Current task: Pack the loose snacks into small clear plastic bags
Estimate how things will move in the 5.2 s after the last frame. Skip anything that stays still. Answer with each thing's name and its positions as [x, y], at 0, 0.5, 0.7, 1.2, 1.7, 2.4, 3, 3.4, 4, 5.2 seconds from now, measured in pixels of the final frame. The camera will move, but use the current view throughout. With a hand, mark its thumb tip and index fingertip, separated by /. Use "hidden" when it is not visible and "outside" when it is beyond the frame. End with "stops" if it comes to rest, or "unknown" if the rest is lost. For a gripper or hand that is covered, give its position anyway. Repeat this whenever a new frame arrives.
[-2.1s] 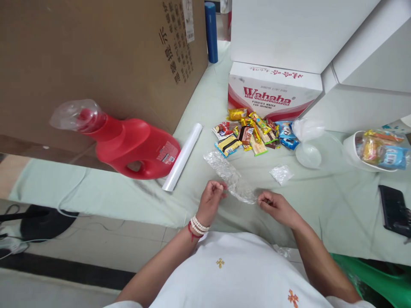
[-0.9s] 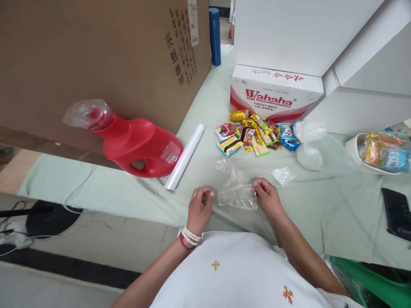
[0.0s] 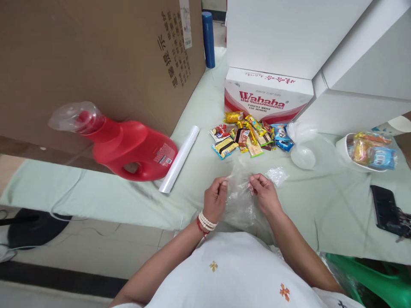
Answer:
clear plastic wrap sheet: [239, 192] [236, 201] [237, 200] [240, 199] [245, 202] [243, 202] [242, 200] [244, 197] [253, 177] [252, 183]
left hand: [225, 182]/[229, 182] [229, 177]/[221, 169] [229, 166]/[228, 174] [228, 171]/[229, 170] [243, 176]/[243, 183] [244, 182]/[240, 187] [245, 186]/[241, 191] [240, 188]/[237, 192] [240, 176]/[237, 178] [230, 168]/[225, 172]
right hand: [249, 177]/[250, 183] [250, 183]/[250, 189] [253, 187]/[253, 194] [255, 177]/[254, 177] [256, 183]/[252, 182] [251, 192]/[248, 187] [255, 184]/[249, 186] [254, 182]/[254, 185] [253, 182]/[254, 186] [286, 171]/[281, 174]

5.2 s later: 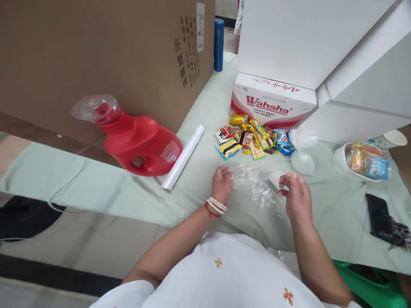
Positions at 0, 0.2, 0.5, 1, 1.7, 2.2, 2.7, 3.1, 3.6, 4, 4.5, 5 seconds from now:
clear plastic wrap sheet: [254, 184] [249, 182] [246, 182] [244, 182] [243, 182] [247, 175] [251, 175] [247, 174] [250, 177] [259, 184] [248, 196] [248, 196]
green-edged cracker packet: [256, 150] [256, 150] [256, 150] [256, 150] [256, 150] [256, 150] [256, 150] [256, 150] [256, 150] [256, 150] [256, 150] [269, 158]
right hand: [288, 174]/[283, 177] [260, 185]/[264, 184] [261, 179]/[261, 183] [259, 180]/[263, 183] [256, 179]/[260, 183] [273, 172]/[279, 174] [267, 173]/[273, 176] [259, 181]/[262, 165] [276, 191]/[273, 191] [243, 209]/[234, 203] [254, 159]/[258, 154] [273, 166]/[273, 157]

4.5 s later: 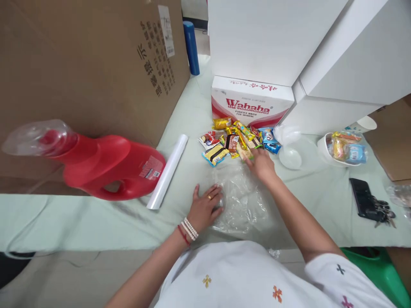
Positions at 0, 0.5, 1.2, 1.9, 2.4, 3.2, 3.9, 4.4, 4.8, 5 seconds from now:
clear plastic wrap sheet: [241, 198] [241, 198] [241, 198] [241, 198] [241, 198] [241, 198] [239, 183] [236, 183] [235, 183] [234, 188]
green-edged cracker packet: [245, 152] [257, 159] [261, 148] [248, 184] [244, 189] [241, 189] [241, 189] [241, 189] [241, 189] [231, 189]
long yellow snack bar: [245, 132] [245, 132] [257, 143] [228, 176] [228, 176] [246, 159] [254, 155] stops
left hand: [222, 207]/[225, 197] [224, 215]/[231, 196] [225, 214]/[231, 191] [211, 213]/[212, 192] [224, 206]/[230, 198] [221, 208]/[224, 192] [214, 191]/[214, 197] [215, 180]/[202, 169] [216, 181]/[212, 180] [213, 183]/[211, 183]
right hand: [244, 162]/[247, 156] [263, 167]/[262, 157] [272, 158]/[273, 150] [257, 193]/[254, 181] [258, 197]/[247, 183] [249, 164]/[245, 156] [263, 193]/[258, 195] [238, 169]/[234, 162] [234, 170]/[232, 171] [236, 191]/[232, 192]

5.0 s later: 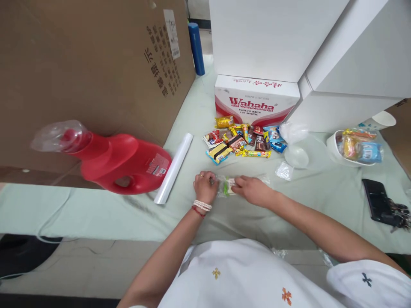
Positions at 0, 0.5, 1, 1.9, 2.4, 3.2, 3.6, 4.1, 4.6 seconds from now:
clear plastic wrap sheet: [236, 186] [234, 186] [249, 183] [233, 185] [270, 179] [366, 139] [367, 144] stops
green-edged cracker packet: [232, 187] [233, 187] [242, 184] [233, 185] [271, 179] [366, 139] [367, 144] stops
crumpled clear plastic wrap sheet: [284, 171] [284, 171] [284, 171] [284, 171] [284, 171] [284, 171] [284, 171] [281, 170] [249, 191]
left hand: [216, 181]/[214, 181] [208, 175]/[206, 177] [234, 187]/[237, 187] [226, 192]/[228, 184] [231, 196]/[224, 188] [201, 212]/[197, 213] [209, 214]/[205, 217] [209, 208]/[208, 209] [249, 190]/[247, 197]
right hand: [239, 189]/[235, 190] [243, 194]/[232, 191] [245, 196]/[233, 194] [232, 195]/[231, 186] [275, 182]/[275, 175] [376, 135]/[376, 132] [298, 129]/[297, 126] [283, 172]/[284, 173] [252, 202]/[246, 198]

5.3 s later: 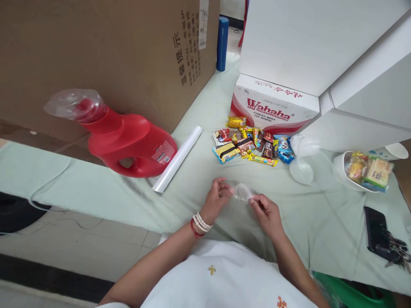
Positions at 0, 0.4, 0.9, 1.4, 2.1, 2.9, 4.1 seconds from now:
crumpled clear plastic wrap sheet: [241, 192] [241, 198] [239, 198] [239, 198] [238, 198] [239, 195] [249, 194]
left hand: [233, 188]/[227, 184] [236, 189]/[230, 189] [236, 196]/[223, 205] [237, 198]/[225, 211] [226, 185]/[231, 194] [216, 182]/[233, 195] [223, 193]/[226, 199]
right hand: [250, 201]/[248, 203] [256, 199]/[252, 195] [255, 192]/[255, 192] [246, 202]/[246, 201] [242, 218]/[241, 215] [232, 211]/[229, 212] [234, 207]/[232, 210]

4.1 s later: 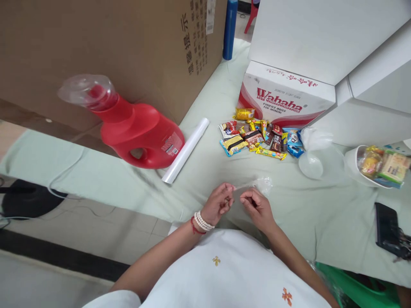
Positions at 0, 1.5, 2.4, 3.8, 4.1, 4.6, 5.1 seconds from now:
crumpled clear plastic wrap sheet: [258, 187] [267, 191] [253, 200] [240, 201] [242, 192] [248, 184] [257, 196]
left hand: [232, 185]/[234, 191] [249, 195]/[243, 187] [239, 194]/[233, 200] [229, 183]/[229, 191] [229, 181]/[229, 190] [215, 169]/[223, 172] [244, 166]/[235, 172]
right hand: [243, 199]/[241, 202] [266, 201]/[267, 208] [264, 213]/[263, 199] [256, 206]/[255, 197] [254, 191]/[253, 196] [285, 183]/[284, 187] [284, 180]/[282, 185]

